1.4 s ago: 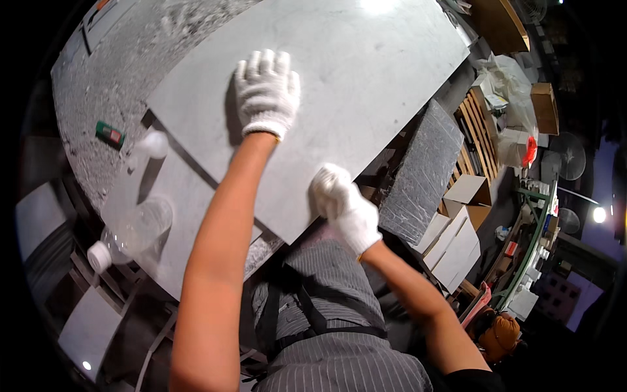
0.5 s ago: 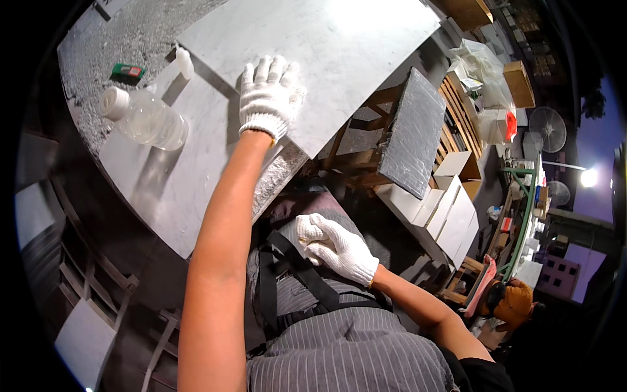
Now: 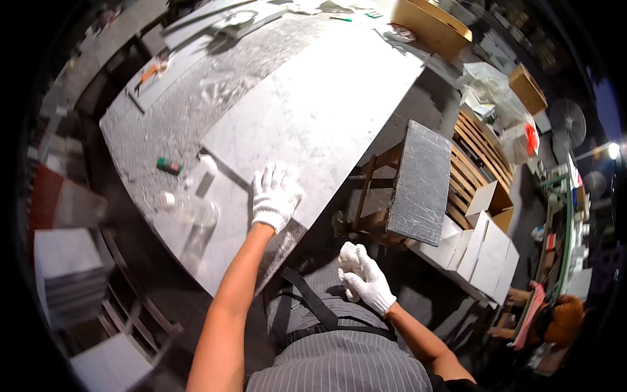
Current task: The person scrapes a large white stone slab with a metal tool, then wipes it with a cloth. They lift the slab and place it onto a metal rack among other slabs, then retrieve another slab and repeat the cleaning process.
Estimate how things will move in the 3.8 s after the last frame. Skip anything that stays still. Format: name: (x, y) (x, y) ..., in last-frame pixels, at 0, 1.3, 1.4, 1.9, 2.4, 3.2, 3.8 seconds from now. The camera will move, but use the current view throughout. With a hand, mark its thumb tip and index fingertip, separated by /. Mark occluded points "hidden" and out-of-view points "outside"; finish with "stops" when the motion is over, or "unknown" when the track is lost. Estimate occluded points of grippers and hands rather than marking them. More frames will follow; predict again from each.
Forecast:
white wiping cloth: (347, 260) (252, 88) stops
left hand: (299, 192)/(289, 168) (307, 184)/(300, 167) (306, 181)/(300, 164) (301, 184)/(295, 169) (297, 183)/(285, 170) (272, 137)/(256, 133) (242, 194)/(226, 206)
right hand: (350, 277)/(353, 248) (350, 150)/(343, 136) (361, 142)/(357, 126) (372, 116)/(374, 101) (386, 77)/(388, 68) (386, 62)/(389, 54) (382, 56)/(388, 54)

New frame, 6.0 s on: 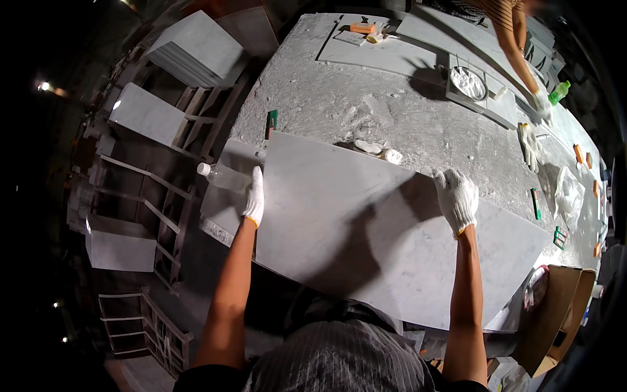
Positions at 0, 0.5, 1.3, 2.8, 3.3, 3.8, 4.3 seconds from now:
large white marble slab: (387, 235) (404, 260) (400, 254) (331, 253) (354, 241) (366, 236) (371, 232)
left hand: (256, 170)/(260, 176) (231, 166)/(241, 162) (223, 169)/(233, 161) (221, 189)/(229, 192) (247, 176)/(252, 183) (278, 178)/(267, 173) (296, 189)/(266, 164)
right hand: (435, 175)/(443, 185) (456, 202)/(463, 213) (521, 311)/(523, 305) unknown

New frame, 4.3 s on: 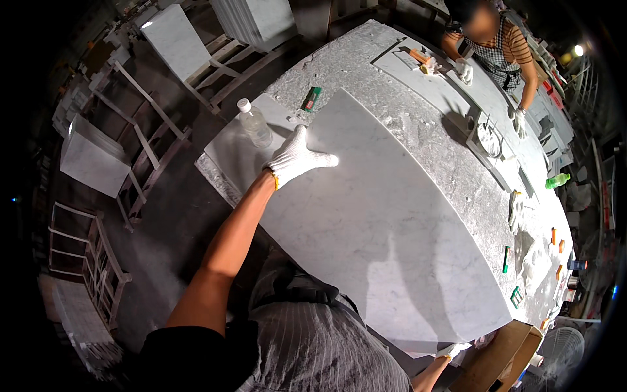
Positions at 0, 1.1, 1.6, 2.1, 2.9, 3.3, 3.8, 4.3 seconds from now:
large white marble slab: (382, 225) (371, 232) (331, 236) (230, 237) (221, 223) (228, 223) (137, 203) (141, 171)
left hand: (334, 162)/(308, 130) (315, 175)/(283, 132) (257, 172)/(236, 147) (154, 175)/(155, 175) (119, 187)/(125, 187) (121, 205)/(122, 202) (86, 237)/(89, 235) (87, 242)/(91, 245)

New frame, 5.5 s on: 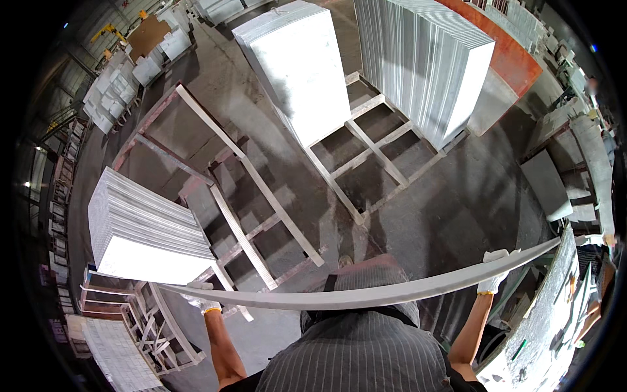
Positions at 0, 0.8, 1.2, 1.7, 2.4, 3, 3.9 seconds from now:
large white marble slab: (358, 296) (385, 182) (350, 156) (317, 137) (304, 133) (342, 111) (327, 110)
left hand: (191, 281)/(196, 288) (203, 229)/(212, 231) (192, 195)/(204, 193) (177, 201)/(187, 201) (178, 215)/(184, 210) (188, 161)/(198, 163) (184, 112)/(189, 117)
right hand: (514, 253)/(497, 257) (502, 143)/(491, 146) (484, 130)/(478, 130) (449, 88)/(435, 95) (432, 77)/(428, 80) (454, 91)/(444, 96) (435, 122)/(429, 124)

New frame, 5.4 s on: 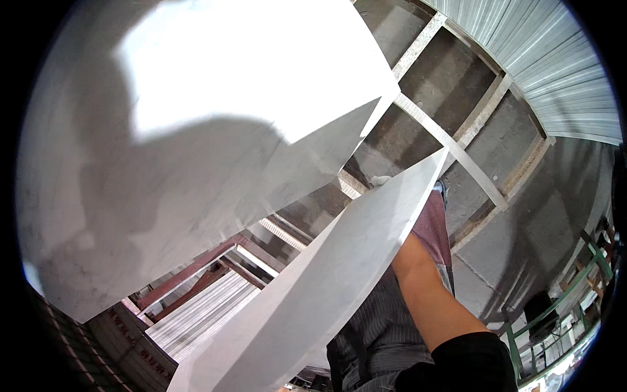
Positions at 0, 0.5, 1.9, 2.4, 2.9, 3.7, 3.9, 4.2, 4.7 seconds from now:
large white marble slab: (313, 294) (314, 280) (419, 277) (361, 345) (369, 389) (392, 321) (407, 316) (398, 318) (384, 311)
right hand: (376, 175)/(358, 187) (385, 172)/(372, 172) (508, 209)/(483, 196) unknown

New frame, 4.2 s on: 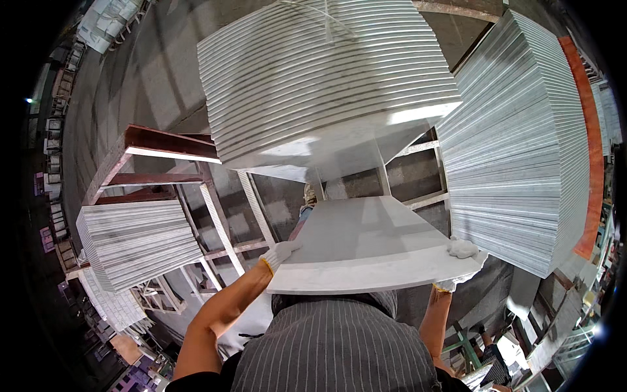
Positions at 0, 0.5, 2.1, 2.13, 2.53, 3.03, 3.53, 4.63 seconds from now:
large white marble slab: (362, 250) (365, 240) (358, 213) (358, 213) (357, 210) (359, 193) (348, 148) (348, 148)
left hand: (300, 244)/(306, 250) (293, 238)/(295, 247) (289, 219)/(297, 226) (289, 219)/(297, 226) (288, 215)/(298, 220) (283, 214)/(284, 212) (275, 198)/(285, 206) (301, 155)/(305, 146)
right hand: (487, 255)/(463, 259) (494, 236)/(468, 243) (489, 187)/(462, 195) (489, 187)/(463, 195) (471, 180)/(467, 190) (481, 159)/(459, 158) (450, 196)/(436, 192) (374, 314)/(367, 312)

